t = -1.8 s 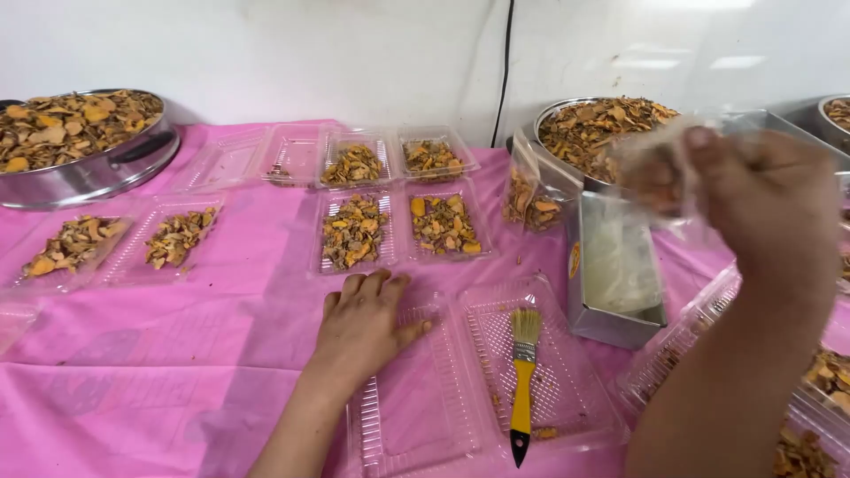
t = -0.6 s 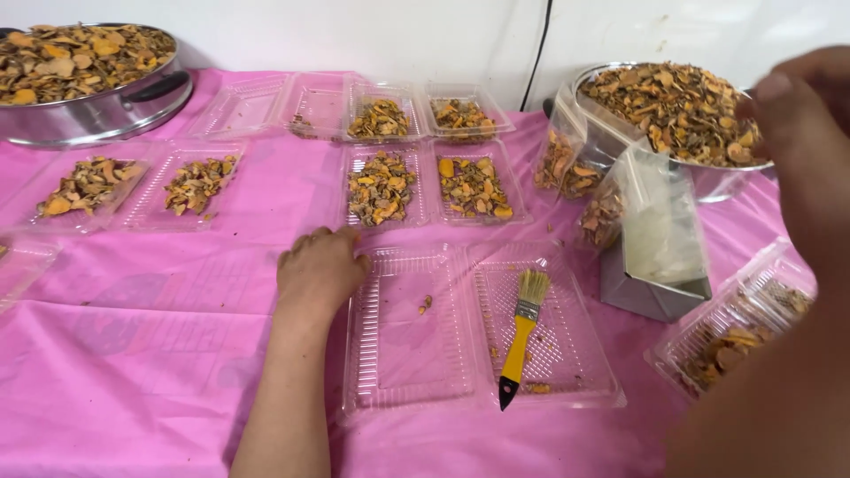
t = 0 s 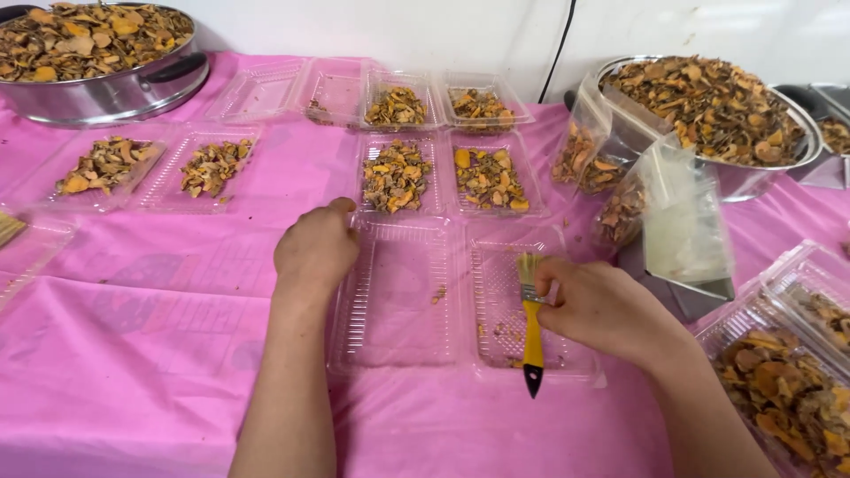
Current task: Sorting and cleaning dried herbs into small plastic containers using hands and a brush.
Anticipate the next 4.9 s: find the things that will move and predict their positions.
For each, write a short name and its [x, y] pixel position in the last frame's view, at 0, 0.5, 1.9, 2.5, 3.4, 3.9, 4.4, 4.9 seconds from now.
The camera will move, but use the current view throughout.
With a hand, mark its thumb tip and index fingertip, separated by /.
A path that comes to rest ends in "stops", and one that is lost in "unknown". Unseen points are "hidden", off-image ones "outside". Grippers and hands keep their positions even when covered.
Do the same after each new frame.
yellow-handled brush: [531, 323] [558, 278] [513, 187] stops
empty clear clamshell container: [462, 295] [449, 286] [424, 271] [436, 286] [410, 293] [303, 266] [108, 216] [228, 56]
left hand: [349, 235]/[350, 210] [335, 219]/[334, 196] [300, 185]/[296, 172] [391, 240]/[387, 218] [373, 354]/[387, 344] unknown
right hand: [533, 312]/[547, 298] [557, 293]/[551, 262] [528, 263]/[530, 227] [530, 264]/[525, 233] [524, 273]/[517, 232] [481, 193]/[485, 160] [442, 164]/[442, 132] [454, 125]/[455, 128]

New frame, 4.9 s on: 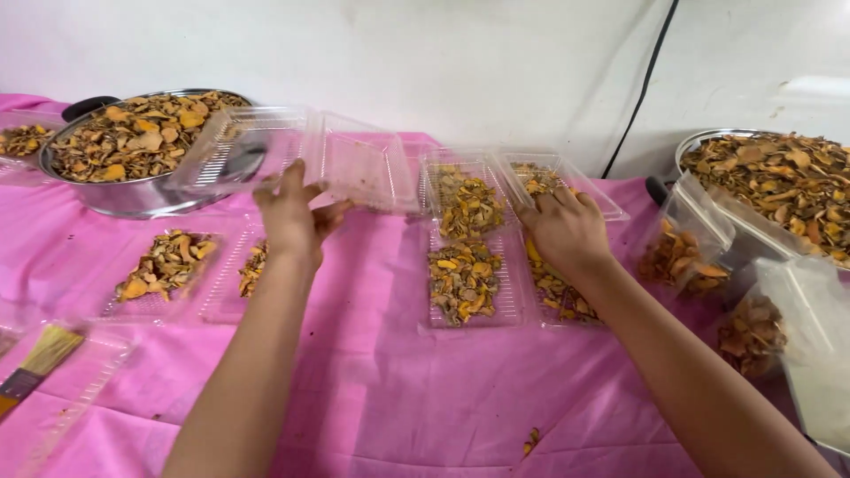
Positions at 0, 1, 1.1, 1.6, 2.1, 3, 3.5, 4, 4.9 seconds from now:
yellow-handled brush: [610, 293] [610, 293] [610, 293] [610, 293] [610, 293] [609, 294] [634, 290] [665, 315] [670, 363]
empty clear clamshell container: [305, 159] [350, 176] stops
clear clamshell container of dried herbs: [511, 193] [534, 229] [533, 230] [547, 252] outside outside outside stops
left hand: [298, 161]/[278, 181] [460, 246]/[447, 259] [458, 240]/[451, 254] [445, 276]/[438, 273] outside/[430, 421] outside outside [549, 427]/[521, 377] [550, 441]/[542, 424]
right hand: [531, 214]/[530, 216] [560, 264]/[553, 245] [583, 264]/[572, 236] [619, 289]/[604, 284] outside [663, 328]/[640, 291] [653, 309]/[661, 300] [697, 347]/[686, 324] [740, 347]/[715, 342]

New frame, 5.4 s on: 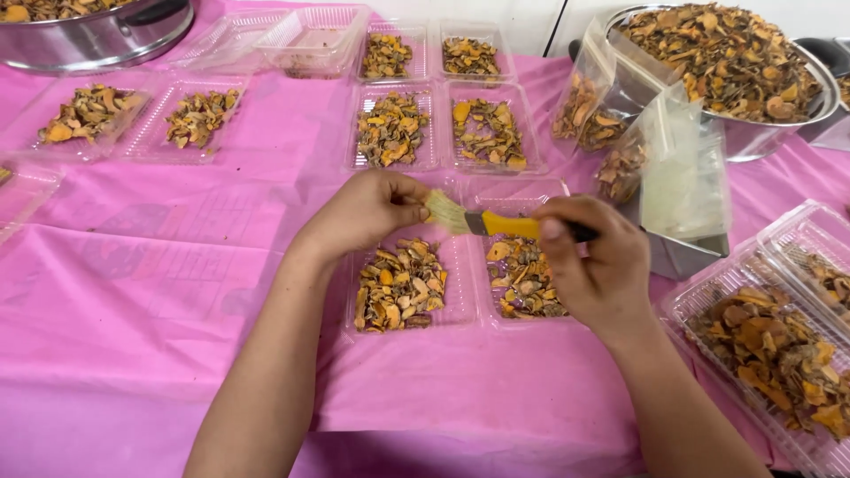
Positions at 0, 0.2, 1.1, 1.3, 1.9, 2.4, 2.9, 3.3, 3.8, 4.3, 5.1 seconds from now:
yellow-handled brush: [507, 224] [550, 205] [470, 225] [457, 237] [511, 206] [543, 246] [562, 228] [577, 188] [552, 212] [528, 253] [554, 226]
long orange dried herb slice: [430, 210] [435, 202] [386, 198] [387, 202] [403, 194] [443, 208] [442, 201] [442, 205] [439, 187] [438, 174] [399, 212]
left hand: [426, 216]/[436, 206] [424, 212]/[435, 202] [374, 204]/[380, 205] [378, 206]/[383, 208] [394, 197]/[398, 193] [433, 222]/[442, 219] [426, 217]/[438, 204] [430, 215]/[437, 214] [427, 196]/[439, 191] [429, 183]/[440, 178] [428, 291]/[436, 282]
right hand: [539, 218]/[534, 213] [603, 210]/[576, 200] [494, 235]/[482, 223] [495, 240]/[479, 231] [567, 196]/[540, 198] [589, 196]/[567, 219] [649, 176]/[597, 203] [688, 192]/[641, 182] [640, 229]/[593, 208] [576, 224]/[551, 237] [618, 193]/[593, 209]

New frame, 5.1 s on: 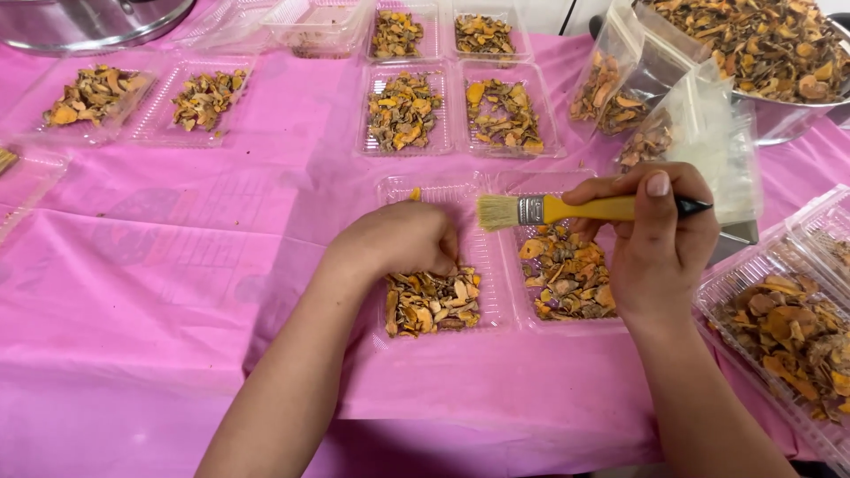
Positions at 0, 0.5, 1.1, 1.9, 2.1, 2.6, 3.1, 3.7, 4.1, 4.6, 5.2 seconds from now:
yellow-handled brush: [584, 208] [582, 210] [590, 235] [603, 213] [600, 196] [601, 201] [601, 199] [596, 202] [606, 205] [589, 177] [550, 290]
small orange dried herb slice: hidden hidden [453, 221] [464, 216] [464, 218] [400, 192] hidden hidden hidden hidden hidden
pale orange dried herb slice: hidden hidden hidden hidden hidden hidden hidden hidden [439, 270] [445, 254] [462, 214]
left hand: [445, 276]/[452, 267] [439, 273]/[448, 264] [452, 213]/[455, 223] [446, 224]/[460, 219] [449, 230]/[472, 201] [395, 197]/[410, 195] [457, 269]/[457, 265] [437, 280]/[432, 273] [434, 274]/[441, 274] [438, 249]/[437, 262] [456, 211]/[465, 217]
right hand: [654, 173]/[624, 192] [642, 174]/[612, 192] [678, 216]/[633, 225] [710, 177]/[652, 183] [724, 185]/[671, 182] [696, 179]/[653, 184] [693, 175]/[653, 179] [682, 175]/[645, 178] [704, 175]/[662, 178] [622, 135]/[638, 136] [585, 281]/[580, 280]

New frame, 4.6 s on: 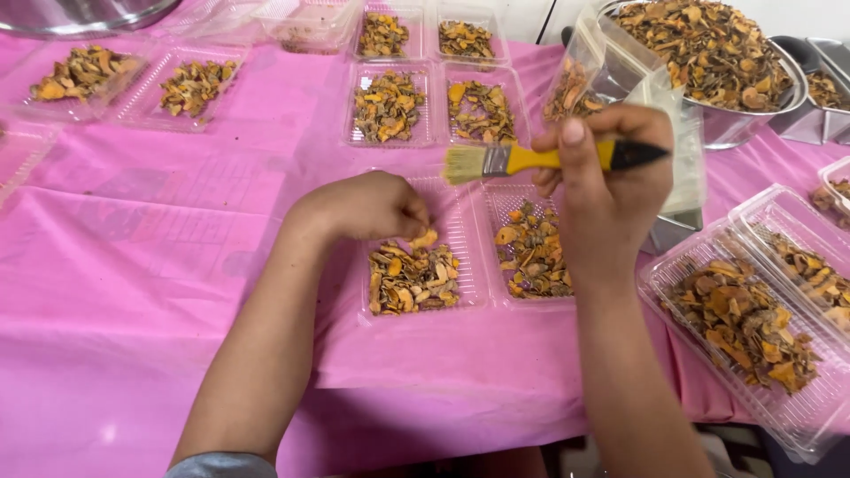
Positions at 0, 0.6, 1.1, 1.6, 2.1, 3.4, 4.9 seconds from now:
yellow-handled brush: [547, 159] [515, 260] [528, 129] [499, 156] [513, 150] [506, 180] [516, 176]
pale orange dried herb slice: [424, 239] [440, 201] [422, 164] [417, 150] [425, 164] hidden hidden
left hand: [418, 234]/[416, 247] [434, 197]/[442, 204] [417, 158]/[427, 158] [409, 157]/[427, 137] [416, 170]/[431, 147] [414, 250]/[415, 241] [421, 227]/[434, 223]
right hand: [573, 121]/[587, 124] [544, 250]/[541, 252] [589, 80]/[588, 74] [532, 124]/[533, 121] [558, 128]/[542, 124] [530, 136]/[520, 147] [550, 132]/[537, 145]

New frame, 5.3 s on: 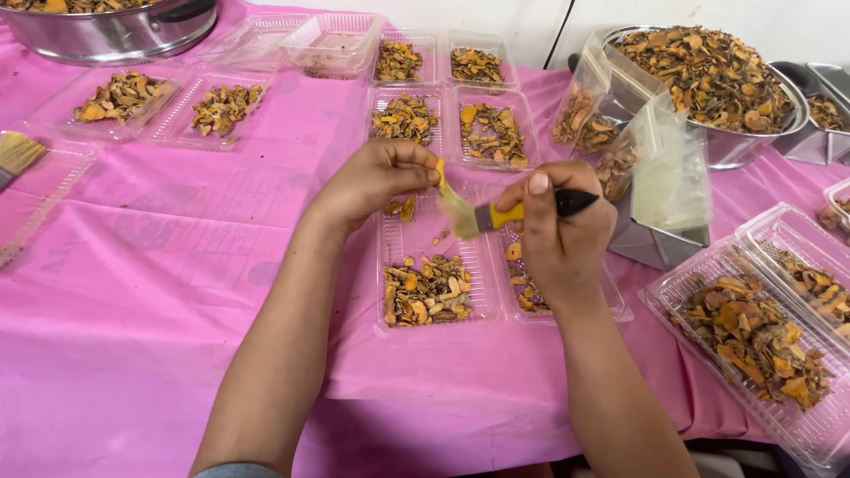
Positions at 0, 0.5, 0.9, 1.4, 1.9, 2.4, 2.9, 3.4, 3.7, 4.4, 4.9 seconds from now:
yellow-handled brush: [513, 212] [551, 176] [555, 179] [526, 196] [528, 212] [529, 199] [534, 197] [545, 198] [525, 215] [535, 196] [529, 197]
thin orange dried herb slice: [440, 174] [439, 170] [445, 179] [447, 160] [432, 152] [413, 176] hidden hidden hidden hidden hidden
small brownish dried herb slice: hidden hidden hidden hidden hidden hidden [439, 278] [448, 232] [455, 201] hidden hidden
left hand: [439, 179]/[444, 168] [439, 172]/[444, 162] [447, 172]/[454, 159] [443, 162]/[458, 159] [426, 143]/[438, 142] [412, 174]/[421, 176] [444, 285]/[443, 265] [447, 233]/[459, 228] [455, 204]/[471, 165] [397, 192]/[409, 184] [430, 272]/[435, 262]
right hand: [544, 171]/[532, 189] [634, 163]/[602, 161] [644, 156]/[609, 158] [577, 162]/[554, 173] [565, 174]/[538, 193] [574, 154]/[551, 173] [578, 154]/[557, 169] [597, 158]/[575, 168] [585, 169]/[562, 180] [578, 148]/[556, 167] [562, 147]/[545, 165]

